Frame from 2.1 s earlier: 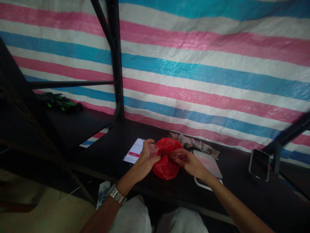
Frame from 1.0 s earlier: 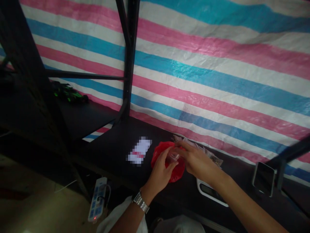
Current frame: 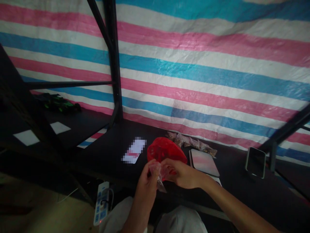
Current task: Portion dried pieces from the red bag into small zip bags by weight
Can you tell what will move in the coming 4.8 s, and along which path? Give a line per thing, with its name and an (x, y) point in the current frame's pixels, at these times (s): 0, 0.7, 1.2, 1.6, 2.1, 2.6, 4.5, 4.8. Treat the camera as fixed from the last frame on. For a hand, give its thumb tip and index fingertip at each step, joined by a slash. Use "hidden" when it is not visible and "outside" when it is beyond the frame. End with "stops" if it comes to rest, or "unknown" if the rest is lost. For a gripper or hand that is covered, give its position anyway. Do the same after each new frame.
red plastic bag: (166, 154) (166, 154) (166, 154) (166, 154) (166, 154) (166, 154) (166, 162) (166, 162)
small clear zip bag: (150, 159) (151, 173) (148, 162) (147, 157) (143, 151) (169, 150) (146, 160) (143, 159)
small clear plastic scoop cup: (167, 172) (166, 160) (162, 155) (163, 156) (169, 157) (178, 146) hidden (168, 162)
right hand: (166, 177)/(159, 172) (170, 165)/(160, 162) (166, 161)/(158, 154) (164, 161)/(158, 156) (173, 160)/(167, 156) (181, 147)/(171, 141) unknown

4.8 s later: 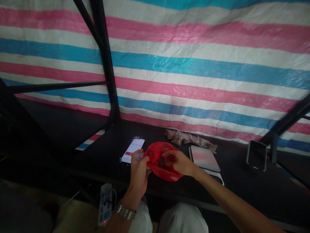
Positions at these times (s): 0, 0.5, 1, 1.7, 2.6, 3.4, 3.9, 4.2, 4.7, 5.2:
small clear zip bag: (141, 159) (142, 154) (166, 152) hidden hidden (146, 151) (156, 150) (163, 150) (166, 152) (142, 160)
small clear plastic scoop cup: (168, 161) (172, 150) (172, 147) (178, 157) (167, 153) (169, 155) (174, 150) (179, 139) (170, 147) (174, 155)
left hand: (151, 157)/(143, 150) (150, 155)/(140, 140) (169, 154)/(168, 141) unknown
right hand: (167, 165)/(160, 160) (171, 155)/(166, 148) (177, 149)/(163, 143) (179, 158)/(171, 156) (171, 153)/(164, 151) (168, 159)/(162, 155) (174, 155)/(170, 150) (179, 147)/(175, 140) (178, 149)/(162, 146) (179, 155)/(172, 155)

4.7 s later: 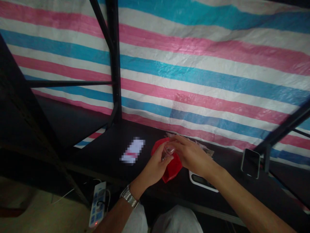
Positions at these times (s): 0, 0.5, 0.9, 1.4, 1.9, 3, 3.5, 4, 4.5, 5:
red plastic bag: (168, 159) (168, 159) (163, 154) (162, 157) (159, 160) (163, 162) (165, 160) (157, 167) stops
small clear zip bag: (167, 153) (144, 160) (150, 160) hidden hidden (142, 160) (147, 156) (142, 153) (158, 160) (152, 154)
small clear plastic scoop cup: (171, 149) (173, 158) hidden hidden hidden (165, 164) (169, 160) (174, 151) (168, 155) (161, 147)
left hand: (175, 155)/(174, 143) (152, 153)/(144, 149) (163, 162)/(151, 153) (156, 166)/(149, 149) unknown
right hand: (178, 152)/(163, 147) (178, 158)/(171, 157) (166, 150)/(163, 150) (164, 150)/(161, 150) (161, 157)/(156, 155) (162, 172)/(159, 169) (164, 164)/(161, 158) (171, 155)/(170, 150) (172, 158)/(160, 153) (170, 148)/(156, 144)

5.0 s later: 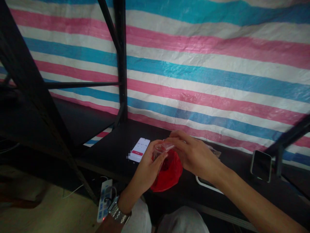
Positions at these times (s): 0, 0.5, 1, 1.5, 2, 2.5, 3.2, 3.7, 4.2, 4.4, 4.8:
red plastic bag: (166, 170) (166, 170) (169, 160) (173, 162) (168, 165) (167, 165) (167, 167) (167, 164) (167, 161) stops
small clear zip bag: (159, 153) (153, 169) (153, 166) (153, 163) (153, 161) (149, 157) (149, 157) (150, 154) (147, 148) (164, 151) (170, 157)
small clear plastic scoop cup: (168, 146) (168, 156) (168, 160) (174, 158) (170, 162) (170, 162) (169, 164) (175, 160) (180, 160) (182, 148) (173, 153)
left hand: (167, 151)/(164, 143) (157, 166)/(154, 160) (161, 155)/(161, 142) (160, 158)/(162, 144) (157, 162)/(158, 151) (159, 159)/(154, 147) (160, 162)/(154, 149) (162, 158)/(152, 143) (151, 148)/(146, 135) (166, 151)/(163, 137) (176, 158)/(174, 148)
right hand: (177, 148)/(163, 143) (171, 159)/(166, 156) (171, 158)/(165, 158) (178, 162)/(172, 158) (175, 168)/(167, 161) (175, 167)/(169, 161) (173, 170)/(165, 160) (175, 164)/(170, 156) (181, 164)/(176, 159) (180, 152)/(177, 145) (178, 157)/(164, 151)

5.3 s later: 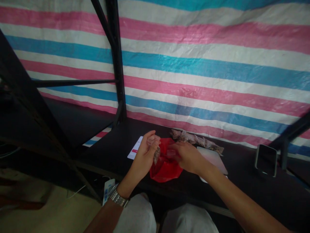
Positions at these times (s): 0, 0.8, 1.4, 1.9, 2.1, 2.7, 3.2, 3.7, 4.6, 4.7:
small clear zip bag: (155, 150) (206, 169) (183, 165) (188, 155) (189, 155) (194, 161) (197, 162) (198, 159) (216, 160) (216, 160)
left hand: (159, 139)/(155, 132) (213, 169)/(208, 151) (190, 147)/(183, 155) (193, 143)/(186, 148) (192, 147)/(189, 149) (196, 153)/(197, 156) (198, 154)/(199, 157) (197, 151)/(198, 154) (209, 172)/(220, 171) (237, 204)/(242, 210)
right hand: (177, 154)/(168, 150) (215, 162)/(213, 159) (193, 154)/(189, 145) (193, 146)/(195, 142) (193, 148)/(195, 141) (201, 152)/(207, 147) (200, 153)/(205, 148) (200, 151)/(204, 146) (234, 150)/(236, 150) (238, 151)/(236, 151)

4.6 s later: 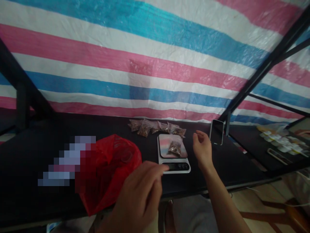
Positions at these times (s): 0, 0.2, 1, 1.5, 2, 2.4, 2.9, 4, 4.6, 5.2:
red plastic bag: (108, 172) (108, 172) (108, 172) (108, 172) (108, 172) (111, 173) (112, 170) (123, 160) (125, 158) (120, 160)
small clear zip bag: (174, 148) (174, 148) (174, 148) (173, 149) (183, 128) (180, 132) (180, 132) (180, 132) (180, 132) (188, 129)
left hand: (158, 177)/(170, 172) (188, 209)/(194, 210) unknown
right hand: (192, 132)/(194, 131) (196, 132)/(195, 132) (186, 132)/(182, 131) (172, 148)/(172, 146) (183, 125)/(183, 124) (125, 164)/(118, 161) (145, 156)/(128, 153) (132, 153)/(122, 143) (145, 139)/(136, 135) (190, 129)/(190, 128)

